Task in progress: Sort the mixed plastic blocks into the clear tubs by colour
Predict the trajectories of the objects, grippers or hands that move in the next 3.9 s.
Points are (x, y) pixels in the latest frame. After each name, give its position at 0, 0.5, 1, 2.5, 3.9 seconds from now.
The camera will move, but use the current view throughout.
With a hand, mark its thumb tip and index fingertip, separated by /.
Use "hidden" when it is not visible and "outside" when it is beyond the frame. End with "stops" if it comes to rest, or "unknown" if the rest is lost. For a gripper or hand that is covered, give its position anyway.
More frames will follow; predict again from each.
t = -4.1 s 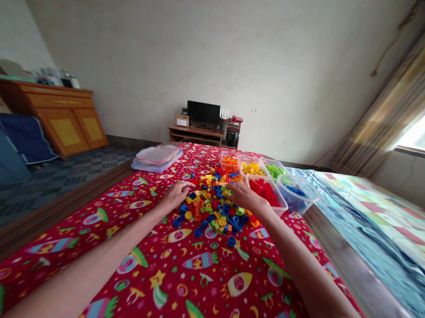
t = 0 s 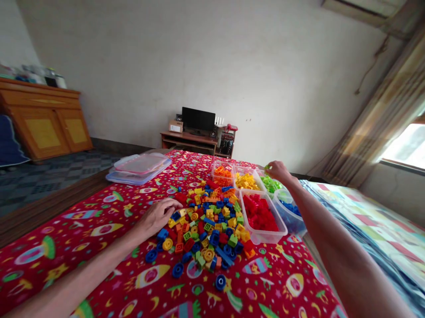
left hand: (175, 207)/(181, 209) (176, 208)/(182, 209) (177, 207)/(181, 209) (201, 210)/(200, 194) (195, 205)/(197, 195)
right hand: (266, 170)/(266, 170) (267, 169)/(263, 174) (232, 196)/(229, 201) (198, 219)/(190, 212) (225, 198)/(221, 192)

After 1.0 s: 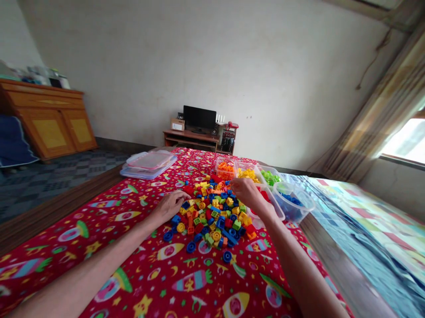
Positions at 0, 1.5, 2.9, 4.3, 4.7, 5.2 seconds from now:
handful of blue blocks: hidden hidden hidden hidden (197, 236) (191, 245)
left hand: (185, 197)/(189, 200) (208, 198)/(206, 185) (203, 193)/(203, 186) (200, 213)/(199, 215) (203, 241)/(203, 236) (190, 250)/(197, 245)
right hand: (235, 186)/(232, 191) (205, 206)/(198, 200) (229, 188)/(225, 183) (218, 204)/(214, 200) stops

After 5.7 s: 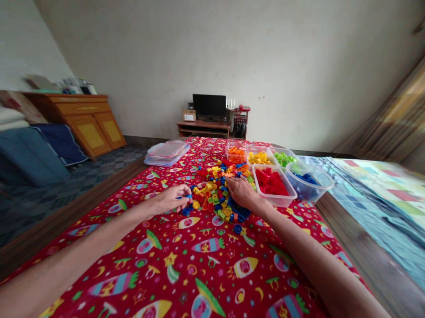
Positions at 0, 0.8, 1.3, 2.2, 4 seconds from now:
handful of blue blocks: (185, 197) (176, 193) (190, 185) (185, 205) (300, 151)
left hand: (192, 202)/(190, 199) (184, 191)/(187, 195) (195, 189)/(195, 189) (193, 208)/(195, 206) (194, 171)/(196, 175)
right hand: (228, 185)/(225, 183) (228, 185)/(225, 185) (228, 185)/(225, 184) (229, 185)/(225, 184) (299, 140)/(298, 146)

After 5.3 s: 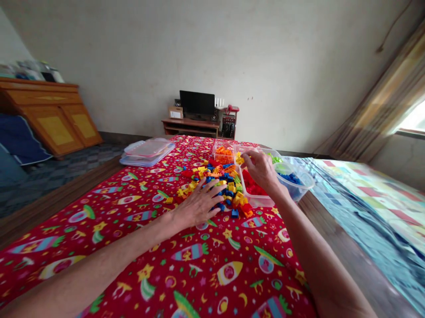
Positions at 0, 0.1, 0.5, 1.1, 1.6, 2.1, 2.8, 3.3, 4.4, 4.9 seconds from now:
handful of blue blocks: hidden hidden hidden hidden hidden (185, 190) (192, 190) (191, 185) (210, 193) (243, 164)
left hand: (219, 208)/(222, 204) (213, 199)/(217, 194) (203, 183)/(204, 176) (190, 184)/(194, 182) (184, 178)/(190, 177) (184, 200)/(190, 194) (196, 197)/(199, 186) (193, 190)/(198, 186) (213, 185)/(217, 180) (194, 169)/(199, 171)
right hand: (244, 156)/(240, 163) (240, 159)/(237, 166) (225, 176)/(221, 178) (221, 184)/(218, 188) (218, 187)/(211, 189) (219, 188)/(213, 189) (216, 187)/(213, 190) (217, 188)/(213, 190) (214, 173)/(206, 182) (238, 151)/(242, 163)

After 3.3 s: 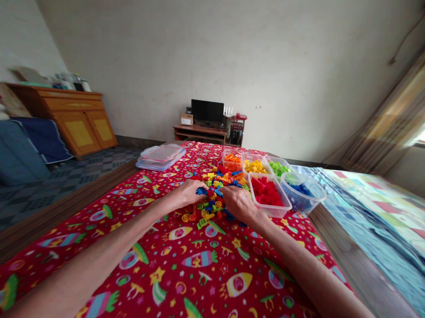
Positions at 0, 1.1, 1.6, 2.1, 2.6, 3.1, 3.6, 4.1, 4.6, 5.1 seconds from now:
handful of blue blocks: (201, 191) (221, 199) (255, 172) hidden hidden hidden hidden hidden hidden hidden
handful of yellow blocks: hidden hidden hidden hidden hidden hidden hidden (210, 194) (220, 194) (241, 176)
left hand: (203, 196)/(208, 191) (224, 191)/(228, 187) (206, 176)/(211, 177) (197, 178)/(201, 181) (195, 189)/(198, 190) (190, 198)/(196, 195) (204, 189)/(205, 189) (206, 192)/(207, 188) (217, 193)/(222, 181) (207, 180)/(212, 177)
right hand: (227, 195)/(222, 197) (225, 180)/(217, 188) (250, 160)/(253, 172) unknown

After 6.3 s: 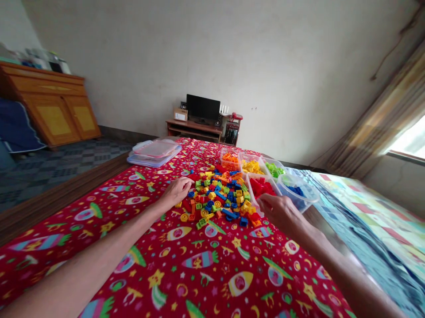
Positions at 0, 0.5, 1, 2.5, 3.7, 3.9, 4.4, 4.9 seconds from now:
small bunch of orange blocks: hidden hidden hidden (210, 180) (234, 157) (230, 157) hidden hidden
left hand: (191, 183)/(195, 186) (190, 184)/(195, 186) (190, 185)/(196, 187) (212, 183)/(209, 179) (189, 179)/(192, 182) (188, 180)/(192, 183) (190, 180)/(193, 184) (204, 182)/(206, 180)
right hand: (261, 202)/(261, 212) (240, 212)/(230, 200) (234, 182)/(228, 180) (227, 192)/(224, 192) (231, 161)/(232, 159) (233, 147)/(235, 145) (237, 171)/(234, 177) (224, 184)/(223, 187)

